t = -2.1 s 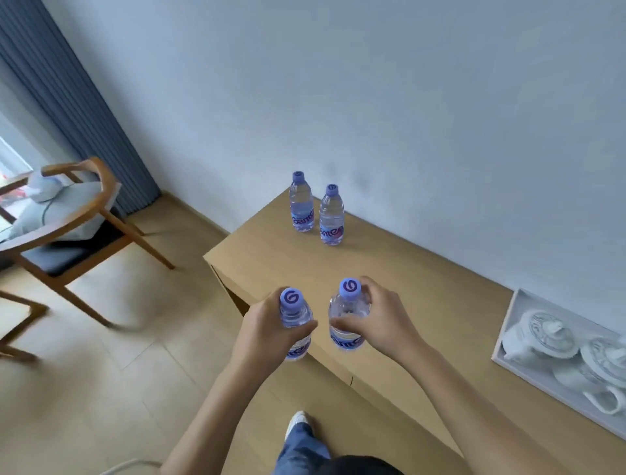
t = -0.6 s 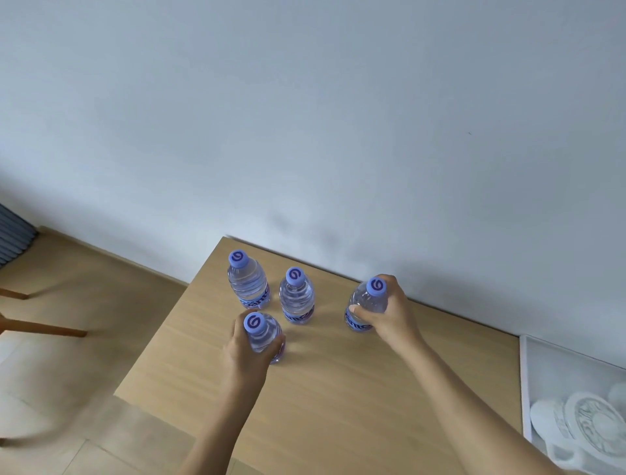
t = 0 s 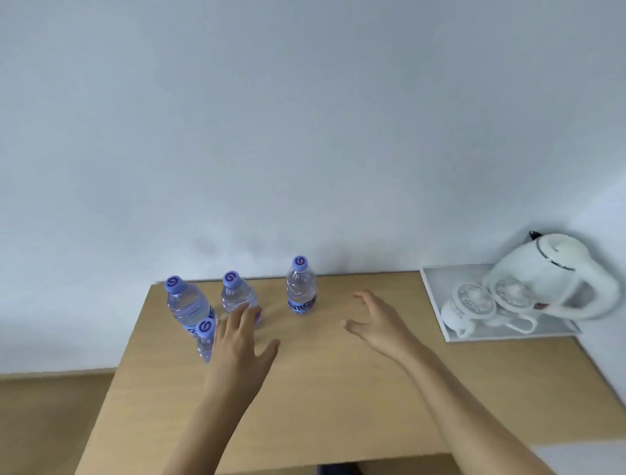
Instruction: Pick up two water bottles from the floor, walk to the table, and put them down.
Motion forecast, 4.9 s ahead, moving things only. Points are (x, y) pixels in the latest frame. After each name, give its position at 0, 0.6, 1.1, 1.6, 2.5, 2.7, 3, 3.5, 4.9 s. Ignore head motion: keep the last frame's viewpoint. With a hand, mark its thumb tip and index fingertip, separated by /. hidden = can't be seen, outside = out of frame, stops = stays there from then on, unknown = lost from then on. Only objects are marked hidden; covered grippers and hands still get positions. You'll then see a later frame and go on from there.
left hand: (275, 345)/(259, 315) outside outside outside outside outside outside outside outside
right hand: (342, 322)/(352, 293) outside outside outside outside outside outside outside outside

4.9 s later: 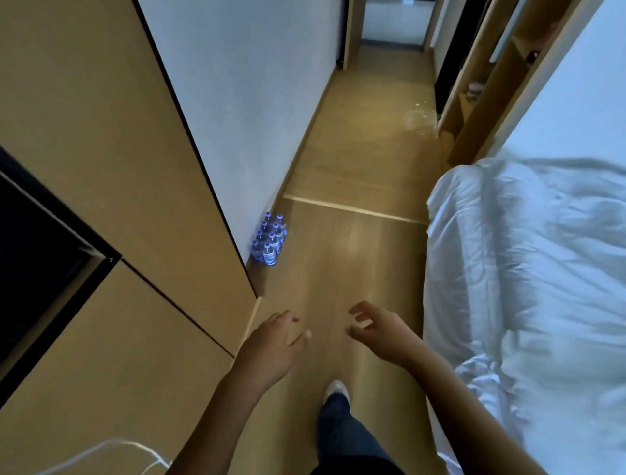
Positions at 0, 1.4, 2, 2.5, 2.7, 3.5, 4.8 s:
clear water bottle with blue cap: hidden (277, 218) (277, 218) (277, 218) (277, 222) (284, 223) (300, 139)
clear water bottle with blue cap: hidden (280, 201) (280, 201) (280, 201) (280, 207) (285, 207) (301, 79)
left hand: (310, 329)/(301, 317) (286, 138)/(281, 143) (287, 194)/(283, 198) (281, 221)/(270, 221) (281, 224)/(270, 224) (287, 224)/(281, 223) (290, 148)/(283, 157)
right hand: (345, 327)/(348, 310) (297, 115)/(292, 119) (291, 179)/(286, 178) (285, 217)/(278, 214) (284, 225)/(277, 220) (289, 224)/(282, 217) (295, 146)/(274, 142)

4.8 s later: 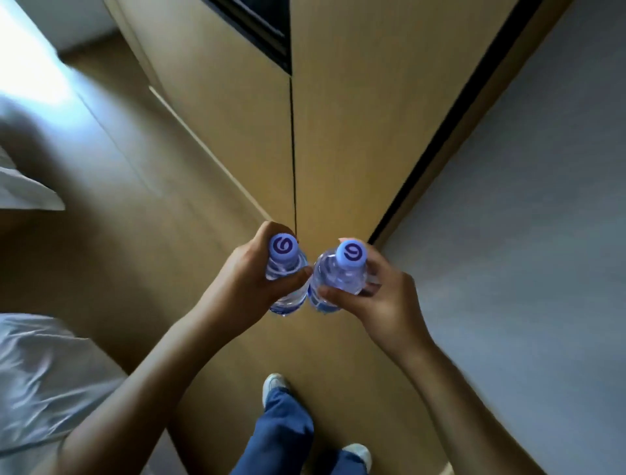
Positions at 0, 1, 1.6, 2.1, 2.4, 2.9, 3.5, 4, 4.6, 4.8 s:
clear water bottle with blue cap: (287, 275) outside outside outside outside outside outside outside outside outside
clear water bottle with blue cap: (337, 276) outside outside outside outside outside outside outside outside outside
left hand: (313, 274)/(293, 245) outside outside outside outside outside outside outside outside outside
right hand: (320, 291)/(335, 247) outside outside outside outside outside outside outside outside outside

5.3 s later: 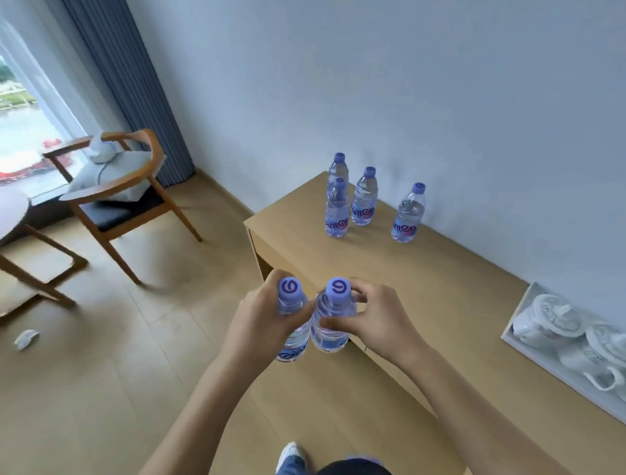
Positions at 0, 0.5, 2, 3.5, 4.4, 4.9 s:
clear water bottle with blue cap: (292, 319) (344, 228) (386, 210) hidden hidden hidden
clear water bottle with blue cap: (333, 314) (383, 211) (430, 199) (469, 338) hidden hidden
left hand: (315, 302)/(294, 293) (359, 224)/(349, 213) (397, 213)/(392, 199) outside unknown
right hand: (321, 321)/(325, 296) (372, 235)/(380, 222) (414, 226)/(432, 213) outside unknown

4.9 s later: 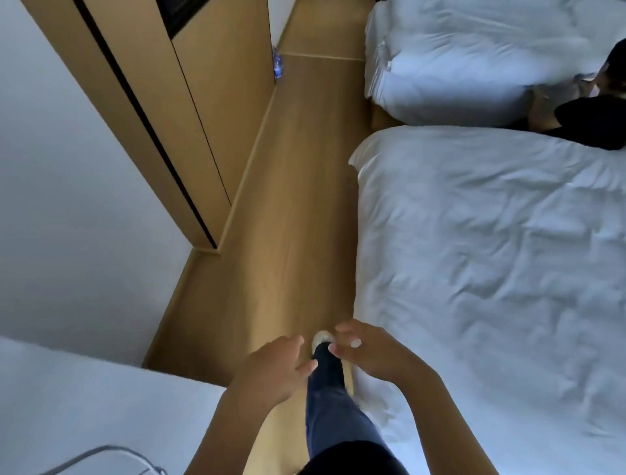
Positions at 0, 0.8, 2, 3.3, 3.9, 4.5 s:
left hand: (317, 353)/(305, 334) (307, 105)/(299, 109) outside outside outside outside
right hand: (328, 341)/(333, 325) (314, 101)/(318, 106) outside outside outside outside

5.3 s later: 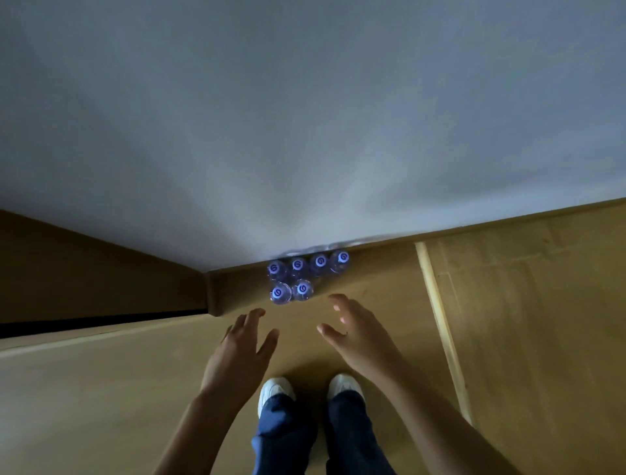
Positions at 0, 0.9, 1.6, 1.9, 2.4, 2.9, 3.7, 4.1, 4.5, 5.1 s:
clear water bottle with blue cap: (281, 293) (282, 294) (258, 344) outside hidden hidden hidden hidden hidden hidden
clear water bottle with blue cap: (302, 290) (303, 290) (294, 326) (209, 406) hidden hidden hidden hidden hidden hidden
left hand: (275, 328)/(264, 310) (291, 299)/(284, 287) (277, 354)/(259, 326) outside/(81, 447) unknown
right hand: (318, 322)/(325, 291) (297, 301)/(300, 281) (283, 350)/(283, 312) (173, 464)/(171, 351) unknown

